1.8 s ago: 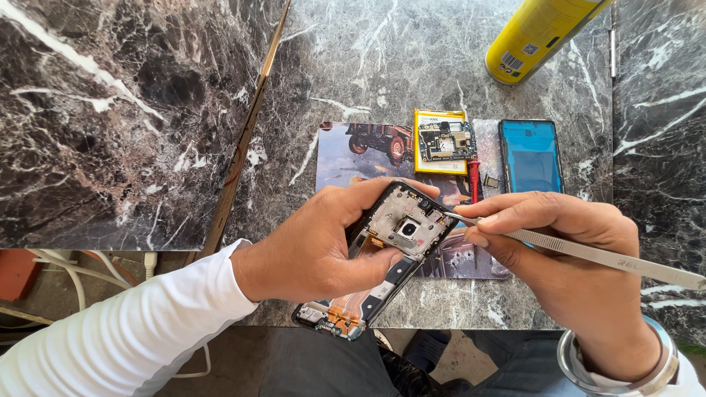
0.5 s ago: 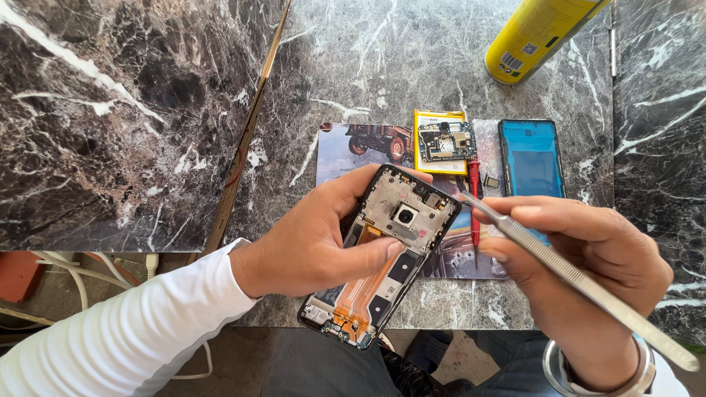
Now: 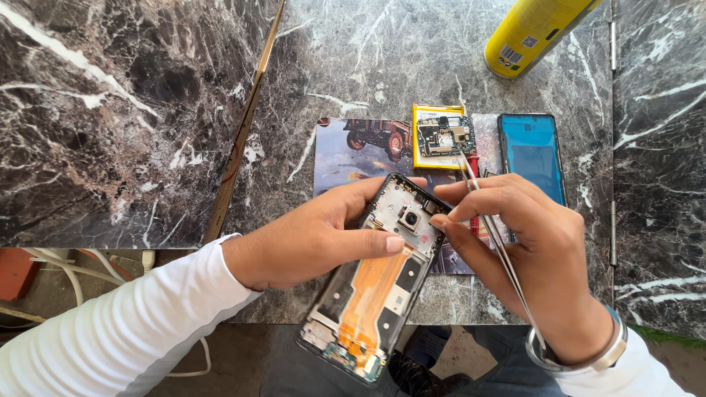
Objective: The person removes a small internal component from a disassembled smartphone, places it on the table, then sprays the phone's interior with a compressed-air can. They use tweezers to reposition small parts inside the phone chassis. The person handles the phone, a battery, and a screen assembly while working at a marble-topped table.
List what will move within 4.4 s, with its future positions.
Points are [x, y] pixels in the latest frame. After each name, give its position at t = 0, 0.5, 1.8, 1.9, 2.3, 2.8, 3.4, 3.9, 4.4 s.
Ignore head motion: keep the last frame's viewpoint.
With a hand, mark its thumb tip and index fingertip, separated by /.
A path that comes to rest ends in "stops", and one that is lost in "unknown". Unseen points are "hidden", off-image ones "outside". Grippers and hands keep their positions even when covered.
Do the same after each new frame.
opened smartphone chassis with orange flex cable: [375, 276] [381, 281] [354, 269] [354, 270] [356, 273] [352, 269] [349, 270] [351, 269] [362, 267]
metal tweezers: [504, 256] [501, 253] [571, 267] [569, 271] [570, 272] [566, 262] [570, 260] [573, 260] [571, 265]
small square metal phone component: [429, 206] hidden [442, 214] [442, 212] [441, 216] [440, 209] stops
left hand: [399, 242]/[425, 206] [400, 252]/[429, 199] [364, 231]/[431, 203] [365, 227]/[431, 204] [370, 228]/[427, 203] [366, 220]/[414, 216] [362, 217]/[413, 215] [366, 217]/[413, 216] [375, 224]/[421, 195]
right hand: [442, 222]/[458, 210] [440, 220]/[460, 218] [511, 256]/[508, 230] [502, 256]/[500, 231] [497, 256]/[496, 231] [497, 251]/[501, 227] [502, 245]/[504, 221] [499, 245]/[503, 221] [487, 245]/[492, 223]

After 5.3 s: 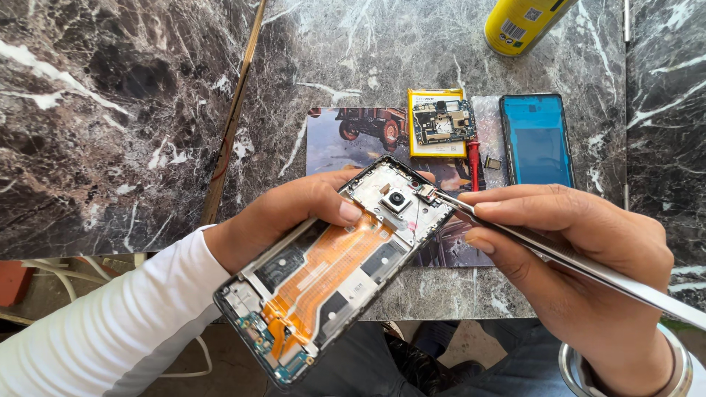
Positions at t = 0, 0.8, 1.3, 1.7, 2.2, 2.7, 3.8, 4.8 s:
opened smartphone chassis with orange flex cable: [339, 262] [338, 261] [383, 263] [379, 261] stops
metal tweezers: [574, 259] [585, 249] [575, 217] [567, 231] [564, 225] [573, 199] [488, 239] [533, 235]
small square metal phone component: [426, 192] [434, 196] [438, 202] [434, 206] [431, 208] [438, 212] [424, 194] [442, 187]
left hand: [349, 213]/[396, 204] [349, 209]/[398, 206] [374, 248]/[426, 177] [367, 252]/[428, 170] [372, 251]/[429, 167] [371, 252]/[434, 174] [371, 241]/[415, 178] [371, 241]/[418, 169]
right hand: [479, 238]/[492, 205] [490, 230]/[503, 198] [496, 209]/[497, 185] [487, 222]/[490, 197] [485, 215]/[484, 196] [499, 203]/[485, 194] [425, 206]/[444, 197] [462, 197]/[482, 194]

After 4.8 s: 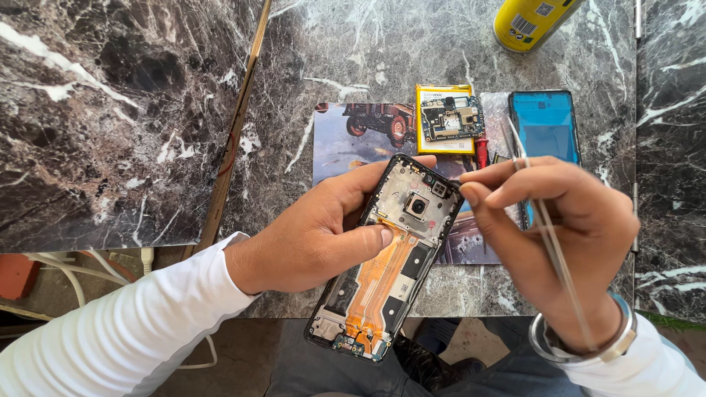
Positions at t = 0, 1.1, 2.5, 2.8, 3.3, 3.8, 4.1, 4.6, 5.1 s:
opened smartphone chassis with orange flex cable: [386, 255] [380, 215] [383, 215] [380, 213] [376, 206] [380, 209] [377, 205] [370, 199] [372, 207]
metal tweezers: [548, 232] [549, 187] [591, 193] [627, 195] outside [630, 205] [596, 212] [528, 194] [496, 207]
screen assembly with blue film: [545, 141] [545, 141] [548, 160] [584, 133] [650, 132] [551, 170] [538, 179] [539, 189] [539, 189]
small square metal phone component: [457, 183] [466, 162] [455, 174] stops
left hand: [383, 237]/[430, 165] [373, 196]/[399, 151] [372, 196]/[402, 156] [369, 192]/[399, 153] [365, 183]/[396, 143] [368, 188]/[398, 147] [363, 183]/[394, 142] [361, 177]/[388, 132] [361, 185]/[391, 146]
right hand: [475, 193]/[497, 190] [488, 162]/[499, 164] [525, 190]/[600, 161] [584, 169]/[631, 151] outside [597, 176]/[619, 165] [551, 172]/[575, 171] [507, 171]/[519, 164] [456, 165]/[479, 168]

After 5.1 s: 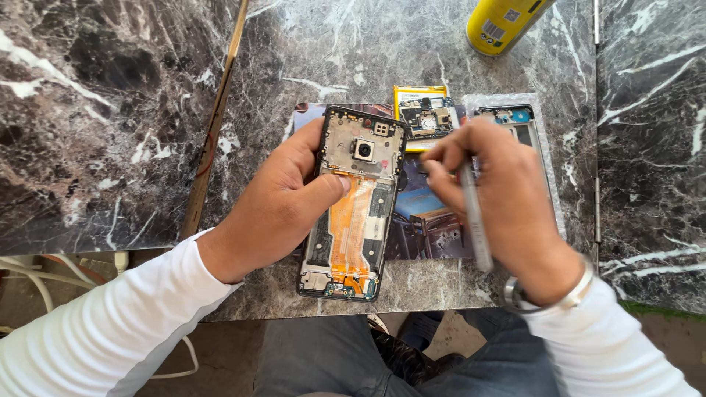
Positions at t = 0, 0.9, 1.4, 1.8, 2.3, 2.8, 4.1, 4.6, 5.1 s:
opened smartphone chassis with orange flex cable: [353, 203] [374, 217] [409, 212] [407, 216] [408, 221] [398, 190] [398, 190] [394, 194] [393, 194]
metal tweezers: [471, 201] [523, 205] [642, 188] [657, 221] [619, 237] [643, 155] [651, 188] [634, 217] [614, 252]
screen assembly with blue film: [516, 128] [516, 128] [516, 128] [516, 128] [516, 128] [516, 128] [591, 167] [608, 251] [565, 227]
left hand: [342, 182]/[370, 144] [362, 199]/[381, 145] [396, 191]/[417, 124] [404, 208]/[418, 118] [399, 215]/[412, 119] [397, 178]/[401, 86] [396, 177]/[407, 100] [392, 177]/[405, 106] [392, 177]/[403, 105]
right hand: [433, 162]/[454, 164] [472, 167]/[500, 170] [571, 148]/[558, 104] [580, 167]/[560, 126] [530, 184]/[546, 153] [606, 115]/[593, 122] [591, 164]/[627, 142] [590, 185]/[569, 197] [568, 167]/[540, 170]

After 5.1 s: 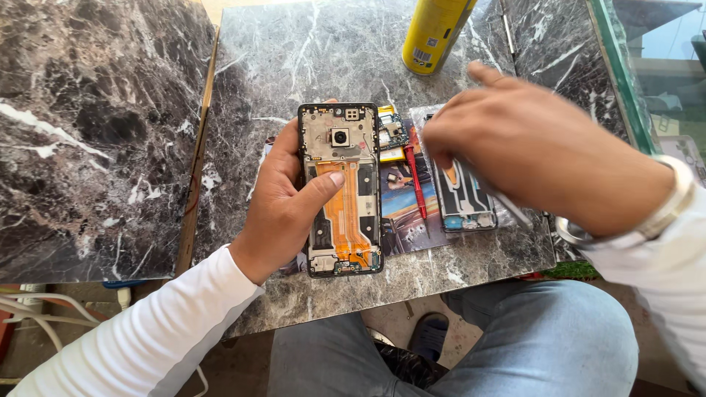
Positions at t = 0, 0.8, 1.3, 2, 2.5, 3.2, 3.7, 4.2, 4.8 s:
opened smartphone chassis with orange flex cable: [341, 190] [349, 181] [349, 183] [348, 189] [356, 200] [354, 210] stops
metal tweezers: [507, 204] [499, 154] [493, 153] [495, 145] [480, 189] [482, 166] [490, 157] stops
screen assembly with blue film: [462, 190] [464, 163] [462, 171] [436, 159] stops
left hand: [337, 176]/[336, 122] [346, 168]/[345, 112] [346, 171]/[347, 115] [344, 179]/[339, 122] [353, 197]/[343, 128] [348, 198]/[351, 133] stops
right hand: [464, 148]/[445, 154] [468, 152]/[494, 125] [478, 144]/[484, 130] [455, 120]/[458, 104] [426, 169]/[430, 142] [433, 171]/[439, 153] [447, 158]/[434, 132] [443, 162]/[432, 139] [441, 157]/[430, 145]

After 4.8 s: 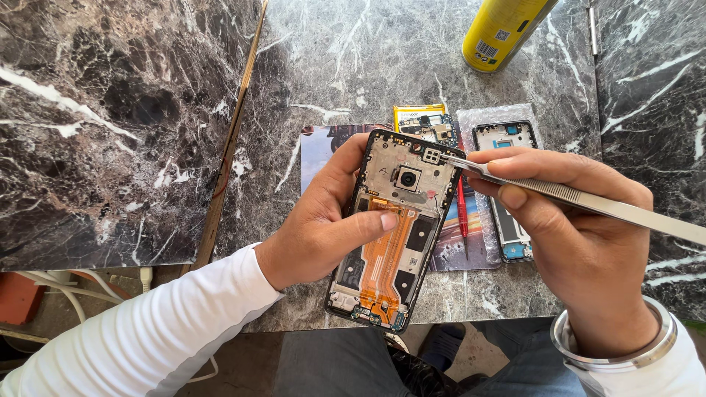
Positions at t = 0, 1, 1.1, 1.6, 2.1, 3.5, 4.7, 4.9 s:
metal tweezers: [574, 196] [574, 188] [574, 186] [573, 186] [569, 188] [552, 218] [548, 219] [544, 215]
right hand: [510, 186]/[498, 169] [513, 183]/[496, 174] [513, 183]/[497, 173] [517, 182]/[501, 171] [520, 183]/[506, 170] [484, 192]/[479, 170] stops

